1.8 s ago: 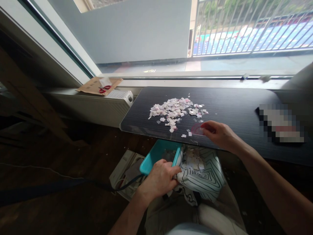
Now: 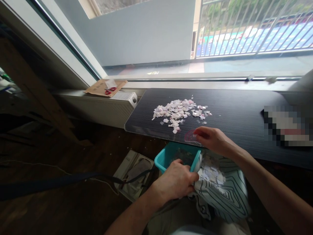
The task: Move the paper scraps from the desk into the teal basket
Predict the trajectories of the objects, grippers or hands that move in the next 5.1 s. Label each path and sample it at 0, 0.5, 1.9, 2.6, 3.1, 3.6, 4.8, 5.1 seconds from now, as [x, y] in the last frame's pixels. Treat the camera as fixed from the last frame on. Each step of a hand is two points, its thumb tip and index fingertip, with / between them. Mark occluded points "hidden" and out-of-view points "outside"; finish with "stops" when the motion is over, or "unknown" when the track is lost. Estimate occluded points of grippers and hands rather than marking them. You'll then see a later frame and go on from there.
bin lined with a patterned bag: [221, 185] [215, 180] [216, 180] [214, 180] [214, 180] [216, 181] [225, 186] [225, 184]
pink transparent protractor: [192, 136] [188, 129] [188, 137] [182, 126] [181, 129] [180, 131] [204, 117] [203, 127]
right hand: [197, 136]/[194, 135] [193, 129]/[191, 128] [193, 137]/[191, 136] [188, 127]/[185, 126] [185, 128]/[183, 129] [185, 131]/[181, 131] [210, 119]/[207, 116] [209, 129]/[207, 127]

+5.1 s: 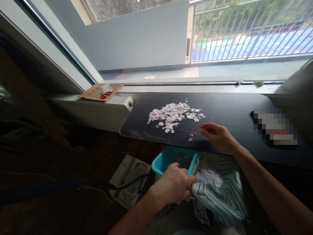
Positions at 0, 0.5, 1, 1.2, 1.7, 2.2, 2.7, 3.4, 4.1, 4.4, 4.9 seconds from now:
teal plastic basket: [175, 163] [176, 163] [177, 163] [176, 163] [148, 162] [135, 162] [140, 162] stops
bin lined with a patterned bag: [219, 185] [220, 186] [221, 188] [221, 187] [185, 176] [171, 170] [177, 169] stops
pink transparent protractor: [197, 129] [197, 129] [194, 139] [190, 144] [184, 128] [172, 118] [179, 129] [180, 137] [176, 134] [175, 132] [177, 134]
left hand: [190, 191]/[189, 188] [191, 191]/[190, 188] [193, 190]/[191, 187] [193, 191]/[191, 187] [161, 183]/[164, 182] [146, 181]/[152, 179] [153, 180]/[158, 179] stops
right hand: [203, 131]/[201, 129] [203, 133]/[200, 130] [201, 141]/[198, 139] [197, 146]/[194, 144] [190, 131]/[187, 127] [177, 119]/[175, 118] [184, 131]/[183, 129] [186, 139]/[184, 137] [180, 135]/[179, 133] [179, 133]/[177, 133] [182, 135]/[180, 133]

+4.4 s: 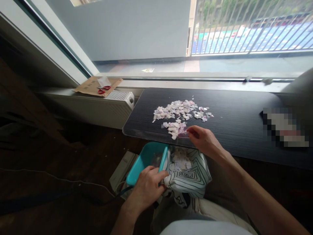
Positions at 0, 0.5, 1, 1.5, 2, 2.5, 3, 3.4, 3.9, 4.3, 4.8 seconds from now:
teal plastic basket: [148, 163] [148, 164] [163, 162] [166, 161] [156, 161] [152, 163] [152, 163] [156, 162] stops
bin lined with a patterned bag: [187, 171] [187, 172] [204, 179] [206, 180] [196, 174] [191, 174] [191, 174] [198, 177] stops
pink transparent protractor: [184, 132] [185, 134] [185, 135] [179, 141] [187, 136] [191, 136] [190, 135] [196, 134] [198, 133] [196, 143] [193, 127]
left hand: [160, 181]/[167, 180] [162, 182]/[166, 182] [178, 187]/[178, 184] [182, 187]/[181, 183] [171, 182]/[173, 182] [167, 182]/[170, 181] [167, 184]/[170, 183] [172, 184]/[174, 184] [174, 186]/[176, 186] stops
right hand: [189, 134]/[186, 133] [192, 136]/[189, 133] [191, 137]/[189, 135] [186, 142]/[184, 141] [192, 137]/[190, 135] [197, 138]/[195, 136] [195, 137]/[193, 137] [202, 137]/[199, 135] [204, 135]/[202, 134] [203, 143]/[201, 144] [199, 130]/[197, 128]

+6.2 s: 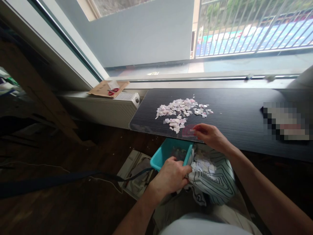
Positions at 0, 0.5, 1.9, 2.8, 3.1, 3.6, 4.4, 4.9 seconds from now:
teal plastic basket: [172, 155] [185, 170] [176, 157] [177, 158] [177, 159] [177, 159] [175, 157] [174, 158]
bin lined with a patterned bag: [212, 173] [232, 188] [218, 170] [220, 172] [220, 172] [220, 172] [215, 168] [215, 168]
pink transparent protractor: [189, 131] [217, 122] [216, 120] [216, 121] [216, 120] [216, 122] [205, 120] [203, 124]
left hand: [187, 178]/[186, 176] [205, 207]/[206, 200] [195, 183]/[194, 177] [195, 185]/[196, 181] [195, 185]/[196, 182] [196, 186]/[195, 180] [194, 183]/[193, 176] [194, 183]/[193, 176]
right hand: [195, 131]/[193, 131] [222, 124]/[221, 123] [222, 123]/[219, 122] [222, 123]/[219, 123] [222, 124]/[219, 122] [222, 124]/[219, 123] [212, 122]/[208, 119] [210, 123]/[205, 122]

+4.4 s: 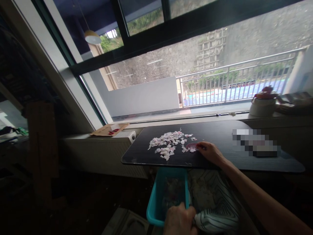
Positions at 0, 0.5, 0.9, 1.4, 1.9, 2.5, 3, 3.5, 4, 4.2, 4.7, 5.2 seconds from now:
teal plastic basket: [169, 195] [168, 196] [170, 194] [169, 192] [175, 195] [175, 190] [178, 192] [182, 193] stops
bin lined with a patterned bag: [214, 200] [214, 201] [213, 199] [211, 197] [219, 201] [218, 200] [224, 199] [229, 202] stops
pink transparent protractor: [192, 146] [191, 150] [196, 146] [196, 149] [195, 150] [196, 149] [197, 148] [197, 149] [196, 148] [196, 149] [198, 146] [202, 143]
left hand: [194, 230]/[192, 222] [194, 231]/[193, 223] [200, 224]/[198, 220] [200, 218]/[191, 184] [206, 222]/[203, 223] [213, 228]/[206, 195] [219, 229]/[220, 228] outside/[230, 232] [198, 230]/[196, 208] [186, 224]/[186, 228] [186, 186]/[187, 183] [184, 151]/[185, 152]
right hand: [198, 147]/[195, 146] [196, 148]/[193, 148] [201, 149]/[200, 148] [202, 151]/[200, 150] [202, 151]/[200, 149] [202, 151]/[200, 149] [202, 150]/[200, 149] [202, 151]/[200, 150] [202, 151]/[200, 149] [202, 150]/[200, 150] [203, 149]/[201, 145] [206, 145]/[205, 144]

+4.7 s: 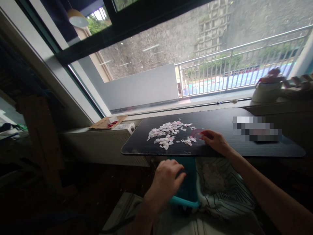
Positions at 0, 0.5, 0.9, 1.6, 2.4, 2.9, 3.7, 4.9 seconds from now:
pink transparent protractor: [197, 134] [201, 131] [200, 132] [200, 133] [199, 133] [200, 133] [198, 134] [192, 141]
left hand: [185, 173]/[185, 170] [183, 140]/[184, 141] [179, 136]/[179, 137] [182, 136]/[181, 134] [185, 136]/[183, 134] [185, 140]/[186, 139] [174, 133]/[176, 131] [159, 138]/[159, 137]
right hand: [202, 137]/[200, 134] [206, 133]/[204, 132] [205, 134]/[203, 133] [204, 135]/[203, 133] [204, 135]/[202, 133] [204, 135]/[203, 133] [203, 137]/[202, 135] [199, 143]/[196, 142]

